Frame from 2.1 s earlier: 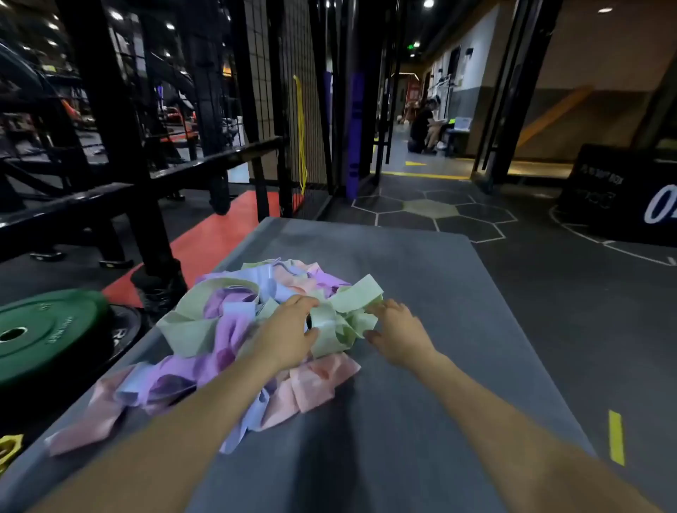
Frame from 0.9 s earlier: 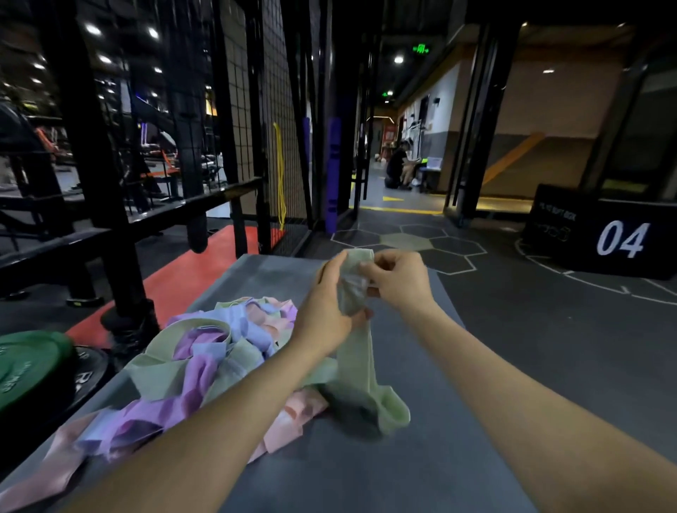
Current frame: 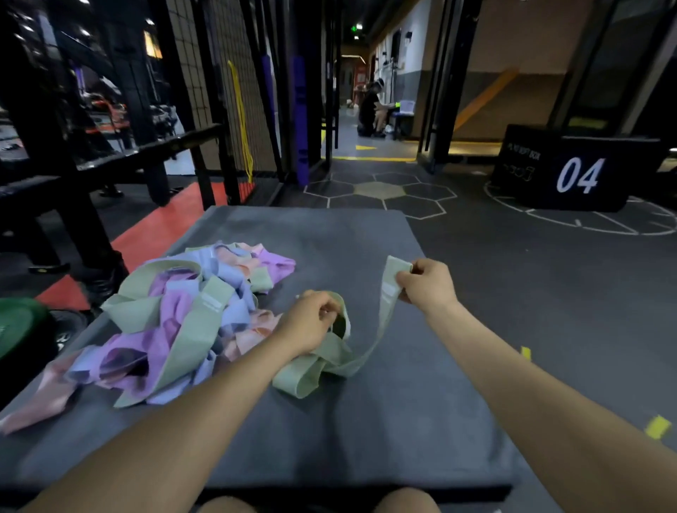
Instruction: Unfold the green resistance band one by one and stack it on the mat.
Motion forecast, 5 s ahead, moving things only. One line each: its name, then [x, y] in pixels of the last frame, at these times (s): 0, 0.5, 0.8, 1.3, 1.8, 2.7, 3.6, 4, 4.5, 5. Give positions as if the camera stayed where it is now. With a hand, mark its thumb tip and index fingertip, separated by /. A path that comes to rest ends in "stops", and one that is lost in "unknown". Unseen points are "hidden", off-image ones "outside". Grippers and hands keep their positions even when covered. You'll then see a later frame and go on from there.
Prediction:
green resistance band: [334, 323] [331, 317] [347, 339] [348, 340] [359, 332] [358, 326] [403, 309] [385, 307] [371, 324] [372, 314]
green resistance band: [349, 362] [355, 385] [353, 391] [349, 391] [331, 392] [340, 400] [331, 416] stops
left hand: [333, 312]/[335, 310] [331, 359]/[320, 362] [352, 334]/[324, 338] [330, 355]/[318, 352] [307, 366]/[288, 366] [290, 360]/[278, 359] [388, 331]/[372, 307] [349, 295]/[348, 247] [361, 271]/[365, 278] [365, 251]/[368, 248]
right hand: [402, 279]/[407, 281] [421, 338]/[424, 341] [404, 340]/[401, 344] [392, 345]/[390, 346] [330, 363]/[320, 340] [378, 302]/[384, 311] [413, 270]/[403, 280] [405, 298]/[414, 306] [371, 286]/[384, 294] [365, 277]/[385, 268]

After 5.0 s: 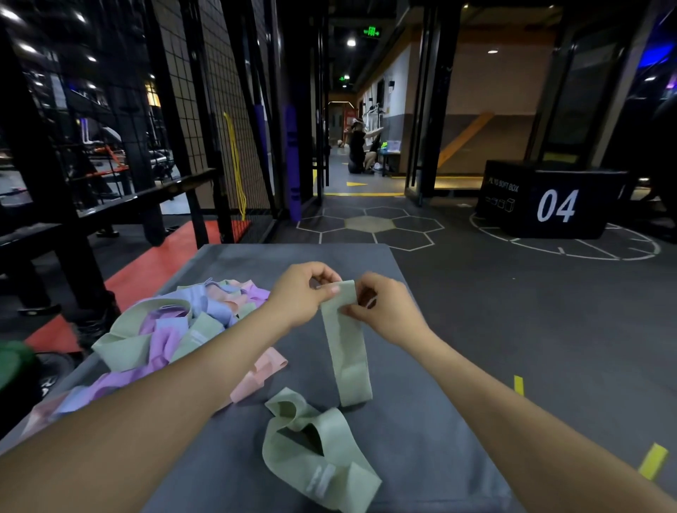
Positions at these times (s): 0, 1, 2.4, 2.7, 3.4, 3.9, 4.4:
green resistance band: [347, 344] [340, 315] [349, 334] stops
green resistance band: [317, 453] [317, 453] [317, 453] [317, 453] [319, 457] [308, 454] [317, 413]
left hand: [339, 286]/[341, 283] [304, 293]/[305, 302] [290, 331]/[286, 325] [294, 352]/[293, 342] [276, 413]/[278, 408] [258, 410]/[251, 413] [239, 385]/[235, 394]
right hand: [341, 309]/[359, 301] [403, 319]/[391, 301] [409, 320]/[414, 312] [369, 339]/[372, 334] [322, 406]/[329, 404] [338, 470]/[369, 474] [398, 398]/[402, 402]

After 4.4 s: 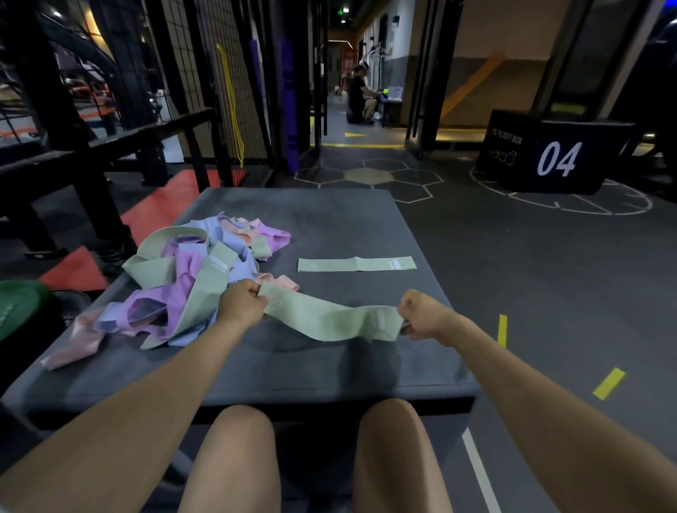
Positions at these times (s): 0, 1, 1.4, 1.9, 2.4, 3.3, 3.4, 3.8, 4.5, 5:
green resistance band: [331, 319] [356, 260] [354, 263] [357, 262] [354, 260] stops
green resistance band: [203, 293] [203, 293] [203, 293] [203, 293] [203, 293] [219, 264] [218, 275] [205, 288] [238, 264] [297, 252]
left hand: [262, 297]/[259, 303] [299, 254]/[298, 257] [298, 262]/[296, 266] [298, 259]/[295, 261] [299, 258]/[298, 252] [221, 286]/[219, 269] [217, 292]/[200, 270] [196, 282]/[194, 275] [236, 240]/[243, 230] [281, 260]/[284, 260]
right hand: [401, 310]/[405, 311] [419, 247]/[420, 247] [413, 254]/[411, 256] [414, 258]/[415, 255] [412, 257]/[406, 252] [256, 274]/[255, 274] [242, 283]/[245, 281] [231, 278]/[232, 275] [257, 217]/[257, 211] [342, 211]/[345, 213]

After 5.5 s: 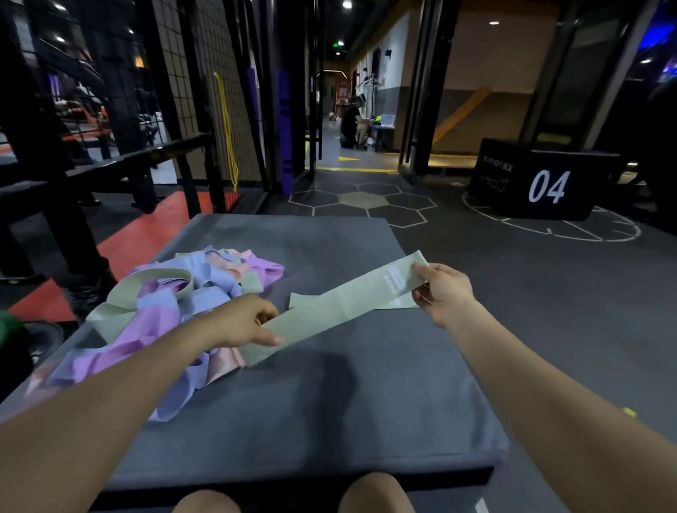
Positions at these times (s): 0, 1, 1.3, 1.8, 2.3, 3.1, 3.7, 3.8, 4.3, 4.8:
green resistance band: [336, 307] [359, 266] [359, 269] [358, 266] [344, 302] stops
green resistance band: [125, 303] [125, 303] [125, 303] [125, 303] [125, 303] [149, 294] [161, 270] [159, 248] [239, 258] [246, 286]
left hand: [283, 338]/[268, 331] [295, 285]/[290, 285] [296, 294]/[290, 293] [296, 298]/[288, 297] [276, 289]/[275, 283] [114, 302]/[103, 290] [122, 215]/[120, 214] [132, 195]/[134, 194] [198, 159]/[195, 157] [239, 202]/[239, 200]
right hand: [412, 267]/[418, 271] [418, 285]/[421, 286] [414, 291]/[416, 293] [417, 295]/[416, 297] [364, 280]/[364, 275] [195, 288]/[199, 282] [186, 250]/[191, 245] [176, 237]/[186, 229] [236, 185]/[235, 183] [265, 210]/[254, 211]

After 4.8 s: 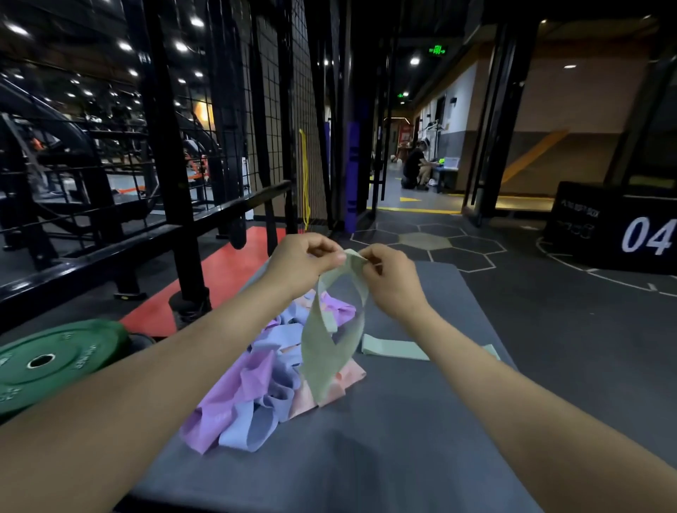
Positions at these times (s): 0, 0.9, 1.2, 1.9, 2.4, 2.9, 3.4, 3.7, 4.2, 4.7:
green resistance band: [330, 328] [366, 353] [346, 350] [363, 362] [390, 372] [410, 392] [406, 364] [417, 341] [415, 352] [430, 342]
left hand: [344, 256]/[344, 254] [339, 276]/[345, 280] [316, 278]/[322, 281] [285, 324]/[292, 316] [337, 348]/[337, 357] [411, 372]/[413, 353] [402, 311]/[403, 310] [383, 270]/[388, 273] [346, 308]/[345, 305] [359, 322]/[354, 323]
right hand: [364, 263]/[354, 264] [385, 345]/[382, 344] [398, 362]/[394, 364] [413, 358]/[417, 364] [442, 348]/[441, 343] [423, 340]/[421, 333] [414, 349]/[406, 333] [409, 356]/[405, 341] [487, 402]/[485, 400] [495, 353]/[500, 349]

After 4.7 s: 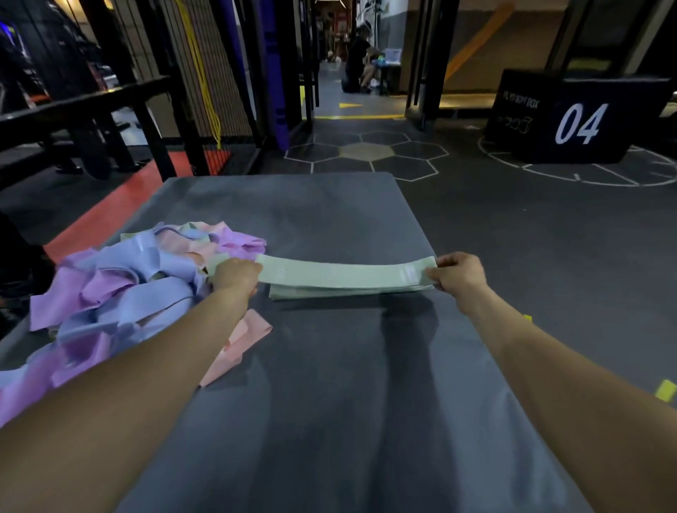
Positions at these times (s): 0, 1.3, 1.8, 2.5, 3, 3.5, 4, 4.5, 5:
green resistance band: [347, 275] [336, 284] [326, 285] stops
green resistance band: [216, 263] [216, 263] [216, 263] [220, 278] [169, 225] [174, 197] [223, 267] [290, 292] [309, 405]
left hand: [257, 262]/[255, 262] [294, 298]/[293, 271] [262, 280]/[263, 255] [150, 285]/[156, 258] [138, 276]/[139, 254] [194, 237]/[175, 213] [217, 246]/[215, 247] [199, 335]/[207, 337] [216, 373]/[238, 361]
right hand: [427, 274]/[433, 270] [378, 292]/[377, 266] [319, 277]/[322, 253] [226, 275]/[224, 267] [200, 212]/[201, 224] [168, 150]/[171, 161] [248, 133]/[238, 144] [373, 215]/[367, 226] [413, 352]/[409, 348]

